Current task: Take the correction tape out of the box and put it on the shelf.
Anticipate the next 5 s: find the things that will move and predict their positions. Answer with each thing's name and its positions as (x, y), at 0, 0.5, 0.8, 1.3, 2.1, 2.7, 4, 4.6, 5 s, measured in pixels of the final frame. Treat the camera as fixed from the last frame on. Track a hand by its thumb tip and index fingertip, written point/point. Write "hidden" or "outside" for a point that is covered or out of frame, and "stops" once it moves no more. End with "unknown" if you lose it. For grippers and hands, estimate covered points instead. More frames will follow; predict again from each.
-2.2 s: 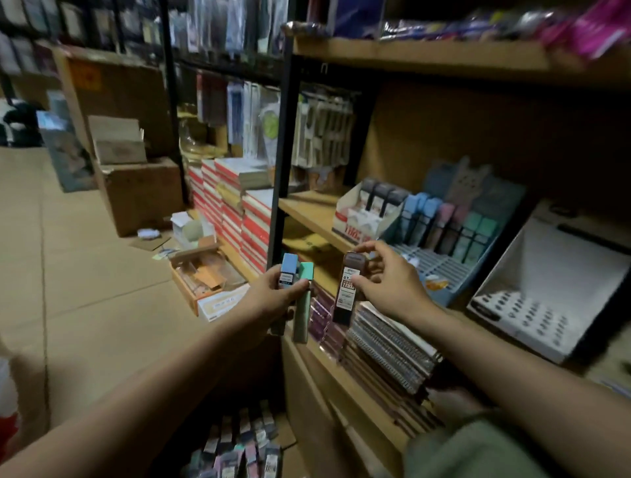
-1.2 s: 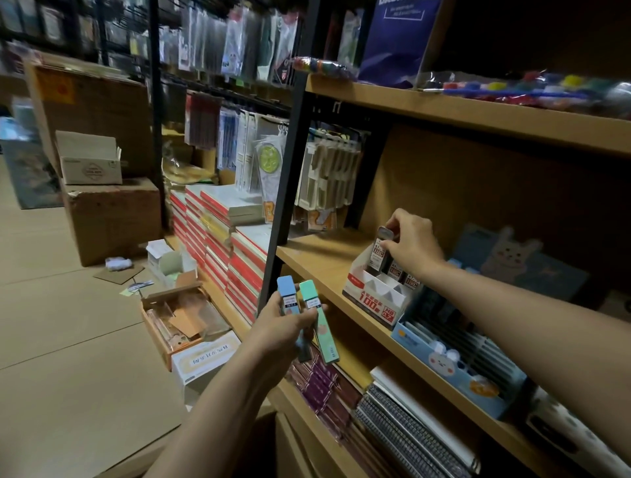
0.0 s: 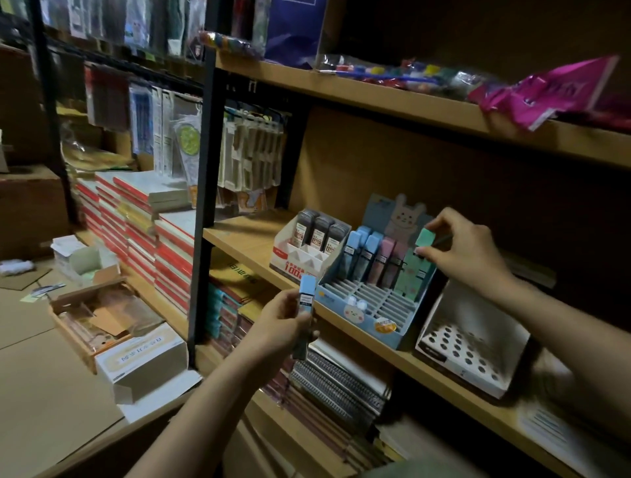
green slim case: (414, 262) (407, 272) (402, 274) stops
blue slim case: (305, 310) (320, 314) (325, 315) (331, 309) (365, 253) (363, 258) hidden hidden hidden
left hand: (310, 313)/(313, 293) (321, 318)/(326, 298) (325, 320)/(329, 300) (331, 314)/(332, 296) (344, 328)/(341, 286) (341, 336)/(341, 288) outside outside outside
right hand: (416, 251)/(426, 232) (409, 266)/(416, 249) (401, 270)/(409, 255) (356, 275)/(358, 259) (374, 238)/(380, 231) (371, 252)/(379, 235) outside outside outside

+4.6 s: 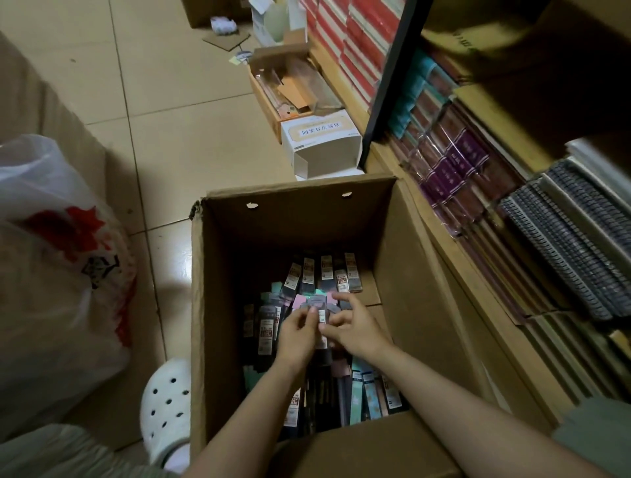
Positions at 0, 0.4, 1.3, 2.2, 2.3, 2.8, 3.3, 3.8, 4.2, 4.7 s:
black case with white label: (320, 328) (296, 321) (303, 318) (291, 323) (292, 321) (377, 223) outside outside outside outside
pink slim case: hidden hidden (362, 310) (303, 310) (303, 310) (400, 224) outside hidden outside outside
black case with white label: hidden (322, 327) (330, 333) (330, 331) (335, 327) (446, 239) hidden hidden hidden outside
left hand: (315, 307)/(326, 315) (295, 311)/(303, 308) (303, 316)/(311, 309) (305, 318)/(297, 310) (307, 316)/(299, 309) (396, 232)/(387, 222) outside outside outside outside
right hand: (319, 328)/(329, 298) (326, 295)/(340, 282) (360, 296)/(368, 293) (323, 333)/(339, 317) (333, 324)/(343, 311) (444, 206)/(458, 180) unknown

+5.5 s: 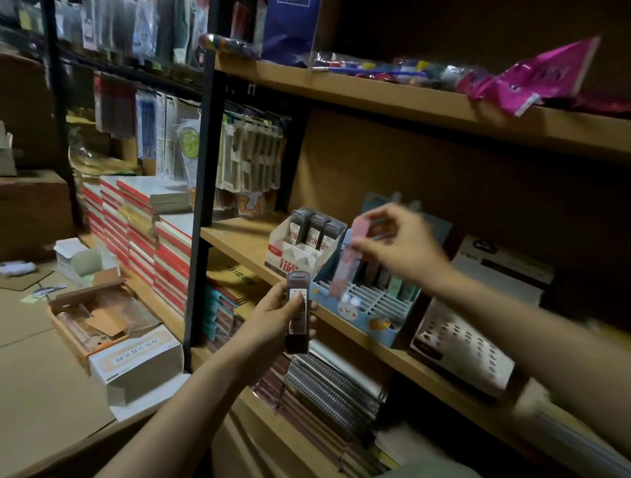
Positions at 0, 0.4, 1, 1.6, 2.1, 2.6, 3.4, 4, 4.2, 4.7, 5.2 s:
black case with white label: (297, 311) (322, 322) (325, 317) (320, 297) (310, 208) (293, 226) stops
pink slim case: (349, 257) (394, 255) (387, 264) stops
left hand: (302, 295)/(313, 282) (327, 317)/(331, 294) (330, 312)/(324, 281) (322, 293)/(323, 269) (300, 281)/(297, 241) (303, 275)/(302, 240) (198, 415)/(202, 420) outside outside outside outside
right hand: (350, 243)/(360, 221) (398, 238)/(408, 227) (391, 252)/(400, 244) (318, 273)/(323, 251) (317, 189)/(323, 181) (290, 213)/(294, 209) (231, 418)/(218, 420) outside outside outside outside

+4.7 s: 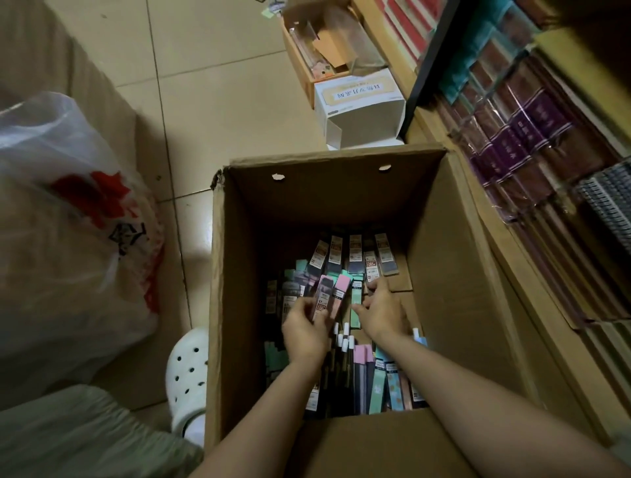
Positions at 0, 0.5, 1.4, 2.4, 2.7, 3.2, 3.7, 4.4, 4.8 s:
green slim case: (356, 302) (345, 307) (333, 302) hidden hidden outside hidden hidden hidden
pink slim case: (338, 295) (350, 298) (368, 302) hidden hidden hidden outside outside outside
left hand: (320, 308)/(318, 300) (339, 299)/(326, 297) (338, 296)/(325, 289) unknown
right hand: (354, 304)/(368, 289) (346, 320)/(348, 307) (371, 297)/(375, 272) unknown

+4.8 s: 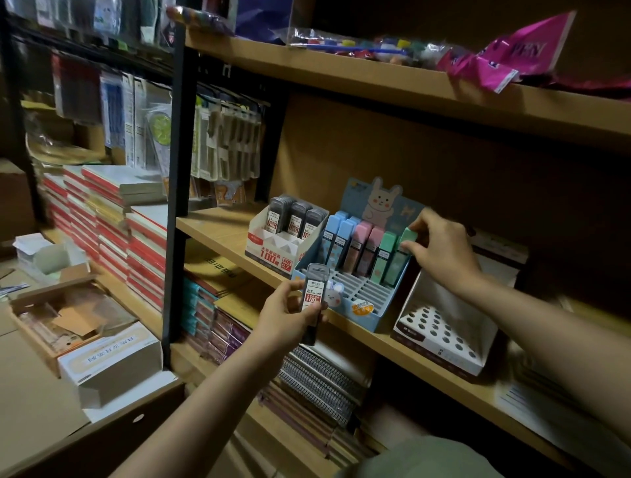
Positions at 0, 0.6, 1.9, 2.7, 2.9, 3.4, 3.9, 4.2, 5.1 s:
black case with white label: (313, 299) (311, 301) (277, 200) (278, 214) stops
left hand: (316, 303)/(315, 283) (314, 305)/(313, 287) (302, 246)/(254, 216) (300, 260)/(260, 221) (242, 316)/(237, 300) outside outside outside outside
right hand: (400, 244)/(408, 231) (393, 253)/(404, 240) (275, 180)/(278, 172) (304, 205)/(293, 197) (259, 264)/(253, 261) outside outside outside outside

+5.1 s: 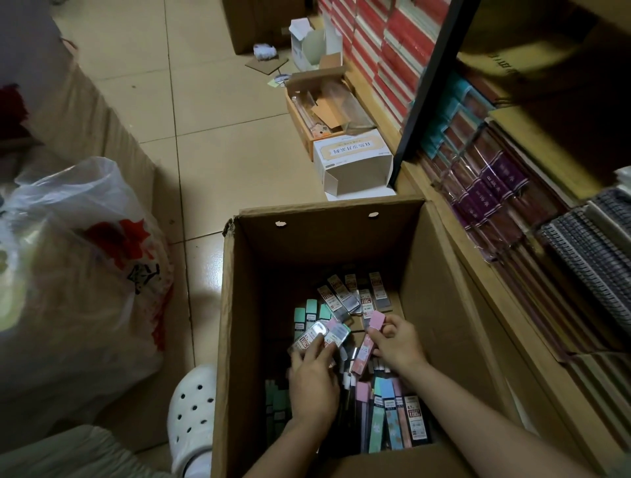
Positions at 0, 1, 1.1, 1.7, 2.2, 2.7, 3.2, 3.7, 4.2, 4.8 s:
pink slim case: (368, 343) (312, 320) (312, 320) (310, 326) (308, 322) (299, 328) (332, 284) (518, 147) outside outside
black case with white label: hidden (357, 311) (357, 311) (360, 310) (325, 332) (318, 338) (352, 304) (536, 202) outside outside
black case with white label: hidden hidden hidden (338, 315) (338, 315) (339, 310) (381, 324) hidden hidden hidden
left hand: (331, 366)/(333, 332) (310, 322)/(315, 318) (312, 323)/(316, 319) (309, 330)/(307, 323) (319, 328)/(312, 320) (310, 334)/(303, 327) (346, 298)/(342, 290) (539, 167)/(540, 167) outside outside
right hand: (368, 330)/(370, 326) (346, 338)/(349, 308) (349, 343)/(350, 317) (362, 313)/(362, 306) (330, 330)/(329, 327) (333, 341)/(340, 320) (390, 289)/(387, 280) outside outside outside

